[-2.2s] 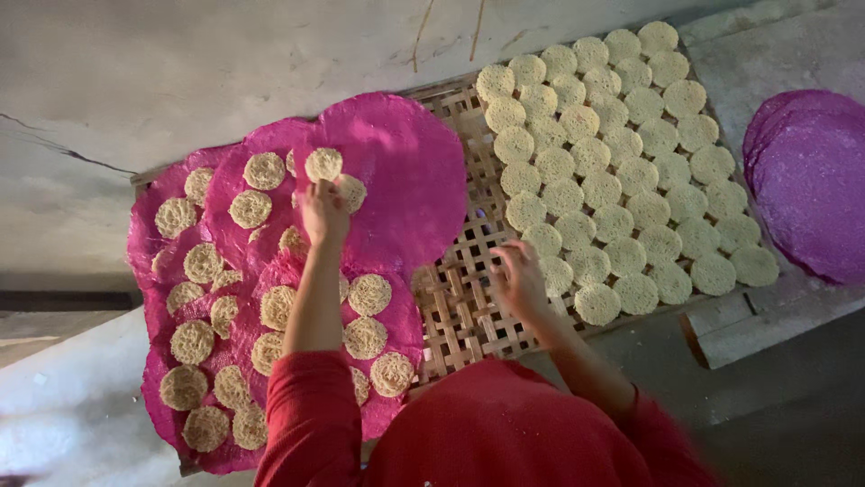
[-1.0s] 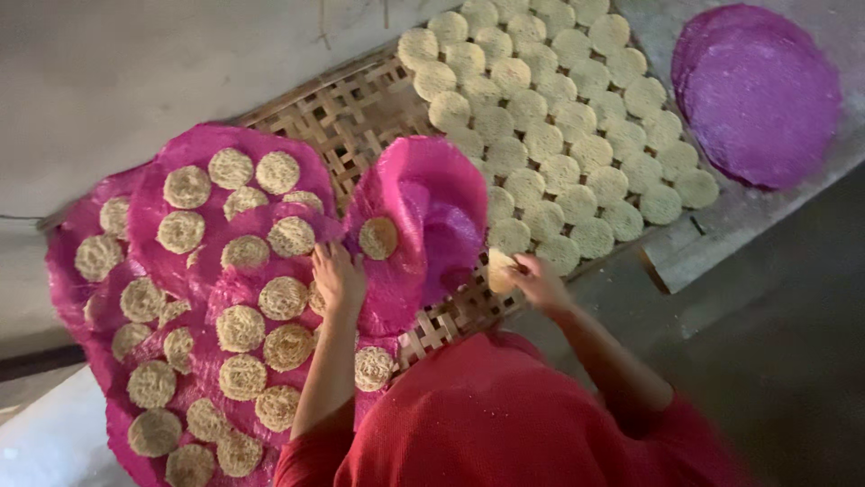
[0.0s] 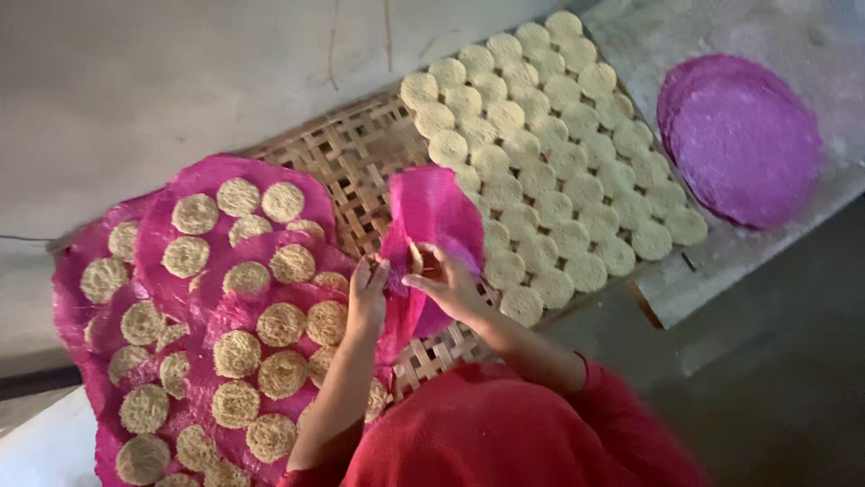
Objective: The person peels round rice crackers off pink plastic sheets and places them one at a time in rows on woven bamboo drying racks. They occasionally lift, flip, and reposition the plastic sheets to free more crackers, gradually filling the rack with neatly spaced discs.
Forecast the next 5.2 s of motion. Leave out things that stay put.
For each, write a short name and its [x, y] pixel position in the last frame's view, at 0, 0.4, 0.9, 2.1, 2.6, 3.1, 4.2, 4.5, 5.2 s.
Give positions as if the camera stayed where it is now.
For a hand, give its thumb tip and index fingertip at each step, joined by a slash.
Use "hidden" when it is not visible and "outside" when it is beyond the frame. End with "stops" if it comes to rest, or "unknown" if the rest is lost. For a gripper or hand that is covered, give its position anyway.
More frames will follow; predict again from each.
round pink plastic sheet: [430, 250] [354, 279] [325, 285] [731, 32] [726, 112] [691, 137] stops
round pink plastic sheet: [288, 375] [288, 375] [288, 375] [288, 375] [288, 375] [287, 367] [280, 291] [283, 293] [291, 292]
round rice cracker: [415, 257] [422, 166] [379, 100] [385, 95] stops
round rice cracker: [281, 325] [281, 325] [281, 325] [281, 325] [281, 325] [281, 325] [299, 232] [305, 232] [399, 127]
round rice cracker: [236, 354] [236, 354] [236, 354] [236, 354] [236, 354] [236, 354] [253, 266] [257, 248] [258, 251]
left hand: [379, 265]/[382, 263] [258, 294]/[263, 286] [228, 319]/[230, 319] [399, 260]/[404, 257] [417, 282]/[412, 279] [297, 311]/[278, 300] [282, 225]/[261, 204] [304, 245]/[289, 235] [241, 278]/[197, 278]
right hand: [413, 277]/[421, 250] [426, 163]/[422, 160] [379, 84]/[376, 72] [787, 94]/[800, 82] [792, 144]/[783, 143] [622, 162]/[624, 151] [391, 227]/[400, 212] [369, 246]/[370, 239] [398, 116]/[404, 106]

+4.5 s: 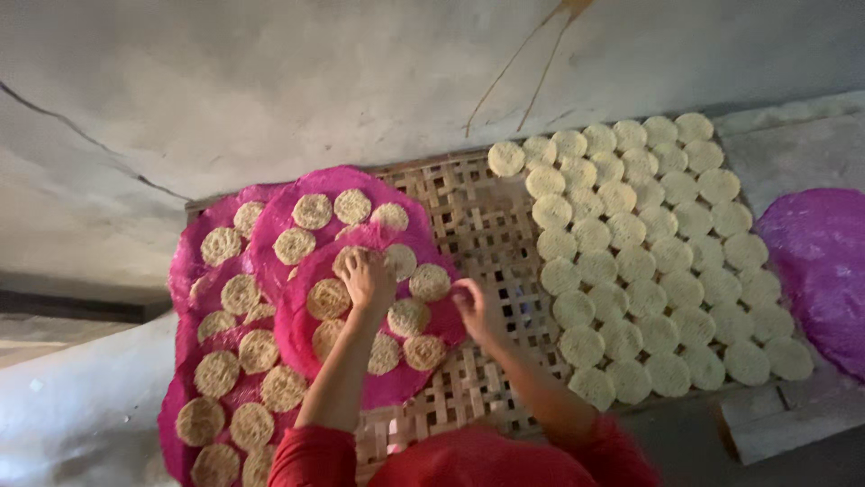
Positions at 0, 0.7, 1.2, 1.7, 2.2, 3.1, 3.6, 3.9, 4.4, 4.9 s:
round pink plastic sheet: [368, 314] [377, 308] [378, 310] [433, 277] [423, 279] [424, 281] [426, 284] [407, 287] stops
round rice cracker: [397, 261] [506, 188] stops
round rice cracker: [428, 281] [428, 281] [428, 282] [448, 258] [466, 235] [463, 234] [534, 213] [517, 217] stops
round rice cracker: [408, 317] [408, 317] [409, 316] [430, 297] [454, 277] [452, 269] [452, 269] [452, 269] [445, 269] [474, 291]
round rice cracker: [349, 262] [350, 266] [357, 264] [369, 254] [384, 241] stops
round rice cracker: [424, 352] [424, 352] [425, 351] [430, 334] [436, 317] [475, 308] stops
round rice cracker: [381, 353] [381, 353] [378, 351] [386, 332] [394, 313] [432, 320] stops
round rice cracker: [328, 340] [328, 340] [339, 344] hidden hidden [389, 322] stops
round rice cracker: [327, 299] [327, 299] [340, 293] [356, 285] [375, 277] [373, 285] stops
round rice cracker: [326, 372] [326, 372] [372, 300] [393, 285] [416, 268] stops
left hand: [391, 272]/[379, 258] [329, 286]/[293, 275] [317, 303]/[322, 302] [401, 277]/[405, 250] [347, 295]/[347, 295] [344, 324]/[331, 306] [352, 267]/[341, 248] [316, 273]/[307, 251] [440, 278]/[427, 259] [468, 307]/[464, 279]
right hand: [453, 291]/[453, 283] [508, 178]/[516, 169] [451, 285]/[457, 263] [493, 298]/[449, 305] [505, 260]/[513, 252] [454, 238]/[457, 227] [542, 198]/[538, 202] [518, 209]/[528, 194] [496, 238]/[501, 233] [471, 281]/[463, 283]

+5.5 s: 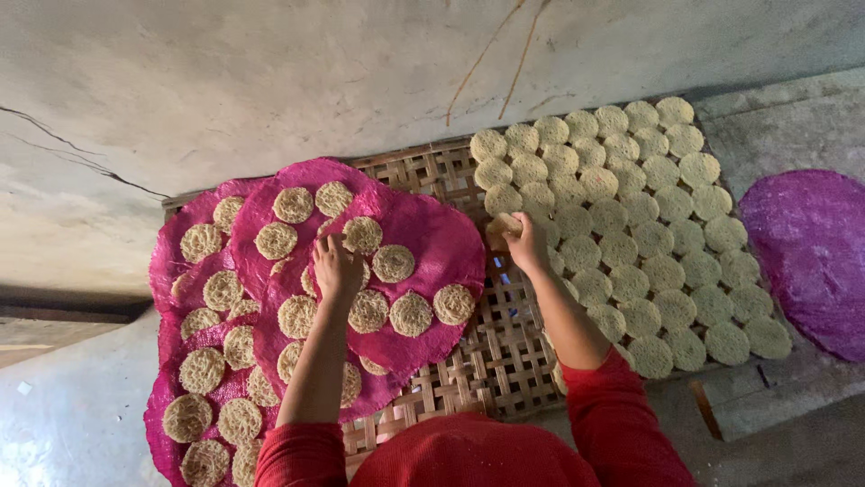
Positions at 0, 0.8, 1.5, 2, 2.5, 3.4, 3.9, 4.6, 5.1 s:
round pink plastic sheet: [399, 281] [401, 281] [400, 277] [401, 279] [401, 281] [413, 294] [413, 290] [414, 291] [418, 299]
round rice cracker: [361, 235] [405, 244] [509, 269] [517, 268] stops
round rice cracker: [454, 303] [454, 303] [454, 303] [459, 319] [506, 314] [524, 302] stops
round rice cracker: [411, 314] [411, 314] [411, 314] [411, 314] [416, 326] [469, 359] [533, 339] stops
round rice cracker: [368, 311] [368, 311] [368, 311] [368, 311] [368, 311] [368, 311] [386, 328] [408, 344] [516, 385]
left hand: [360, 248]/[339, 234] [390, 246]/[364, 226] [441, 313]/[437, 289] [454, 309]/[442, 291] [424, 333]/[415, 302] [424, 349]/[419, 334] [371, 327]/[366, 312] [370, 336]/[354, 314] [338, 325]/[323, 304]
right hand: [501, 229]/[511, 212] [407, 237]/[403, 234] [518, 266]/[520, 251] [473, 329]/[470, 320] [507, 307]/[507, 304] [476, 351]/[471, 343] [541, 336]/[555, 320] [413, 347]/[410, 341] [527, 384]/[531, 379]

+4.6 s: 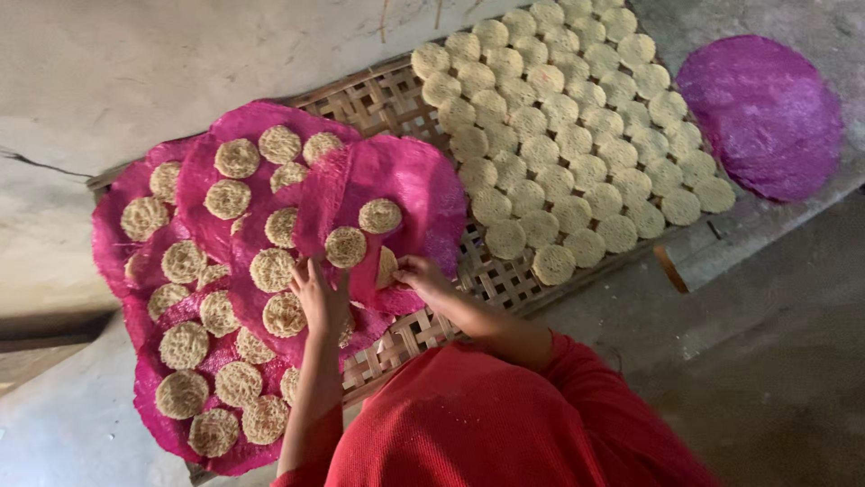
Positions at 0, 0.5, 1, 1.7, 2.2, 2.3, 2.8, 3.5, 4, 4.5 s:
round pink plastic sheet: [381, 221] [387, 231] [386, 230] [425, 240] [354, 236] [350, 234] [351, 228] [371, 225] [382, 236] [382, 236]
round rice cracker: [387, 268] [497, 288] [516, 279] [515, 269] stops
round rice cracker: [345, 246] [345, 246] [345, 246] [412, 193] [457, 158] [440, 123] [393, 71] [390, 62] stops
round rice cracker: [380, 215] [380, 215] [380, 215] [380, 215] [380, 215] [380, 215] [329, 190] [365, 211] [422, 91] [403, 89]
left hand: [347, 272]/[325, 254] [312, 272]/[291, 253] [308, 253]/[302, 254] [381, 256]/[385, 242] [263, 224]/[244, 217] [270, 227]/[242, 218] [341, 220]/[316, 210] [356, 235]/[339, 215] [341, 246]/[305, 228] [330, 248]/[285, 235]
right hand: [393, 273]/[388, 270] [506, 285]/[509, 281] [525, 277]/[529, 270] [405, 253]/[404, 238] [452, 143]/[452, 134] [440, 105]/[440, 95] [398, 57]/[394, 44] [374, 223]/[375, 217] [427, 91]/[424, 96] [412, 85]/[414, 65]

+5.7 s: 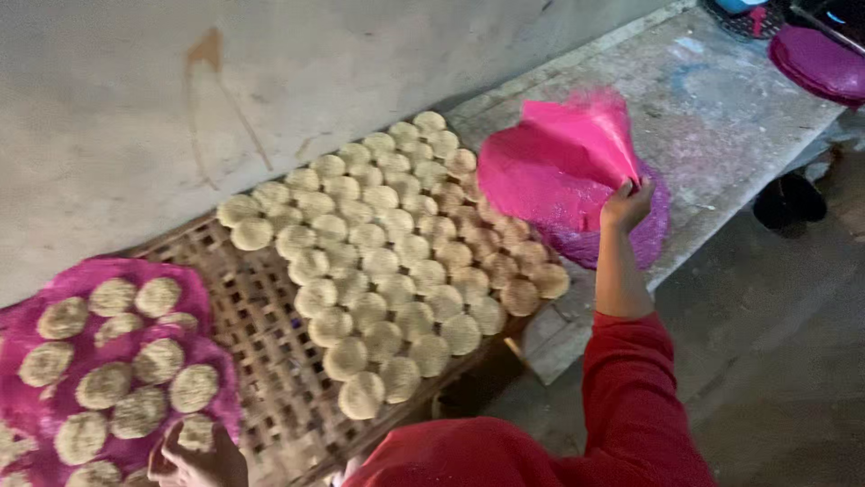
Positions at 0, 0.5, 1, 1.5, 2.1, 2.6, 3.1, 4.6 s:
round pink plastic sheet: [561, 165] [588, 194] [547, 208] stops
round pink plastic sheet: [138, 413] [138, 413] [128, 421] [130, 420] [131, 424] [163, 415] [140, 417] [162, 423]
round rice cracker: [158, 360] [158, 360] [158, 360] [158, 360] [187, 342] [276, 254] [293, 254] [293, 254]
round rice cracker: [104, 384] [104, 384] [104, 384] [74, 378] [118, 372] [130, 372] [181, 335] [312, 276]
round rice cracker: [193, 387] [193, 387] [193, 387] [193, 387] [193, 387] [193, 387] [193, 387] [306, 307]
round rice cracker: [138, 411] [138, 411] [138, 411] [138, 411] [138, 411] [138, 411] [138, 411] [160, 400]
left hand: [212, 425]/[178, 433] [266, 392]/[232, 393] [235, 398]/[198, 391] [140, 365]/[122, 343] [204, 338]/[195, 323] [136, 376]/[101, 363] [196, 343]/[190, 336] [169, 402]/[158, 395]
right hand: [630, 171]/[642, 168] [629, 218]/[669, 231] [610, 211]/[663, 218] [218, 374]/[210, 357] [209, 340]/[211, 334] [272, 245]/[271, 232] [206, 336]/[188, 318] [316, 301]/[318, 287]

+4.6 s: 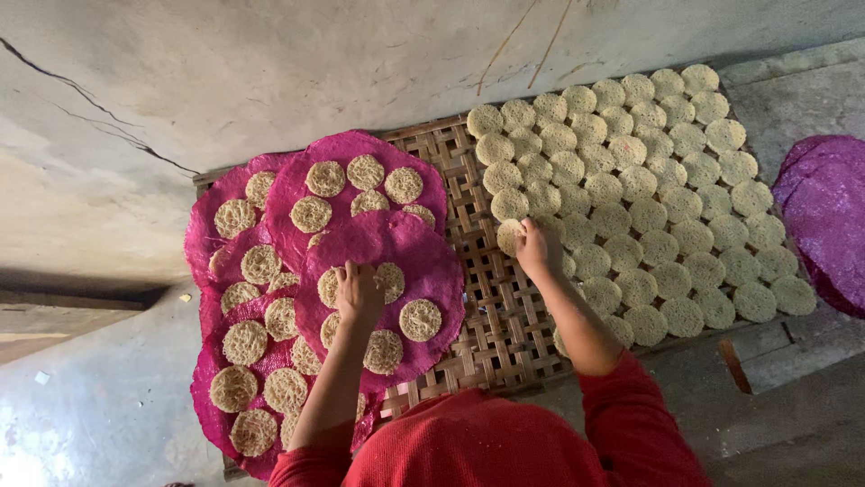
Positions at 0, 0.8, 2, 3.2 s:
round pink plastic sheet: [380, 300] [382, 300] [384, 299] [414, 305]
round rice cracker: [387, 281] [514, 277] [527, 280] [527, 280]
round rice cracker: [420, 319] [424, 322] [533, 312] [536, 319]
round rice cracker: [383, 352] [383, 352] [390, 360] [546, 354]
left hand: [379, 283]/[369, 273] [420, 326]/[409, 296] [387, 347]/[381, 340] [398, 367]/[389, 341]
right hand: [518, 234]/[523, 222] [518, 273]/[521, 258] [546, 309]/[560, 288] [480, 375]/[484, 365]

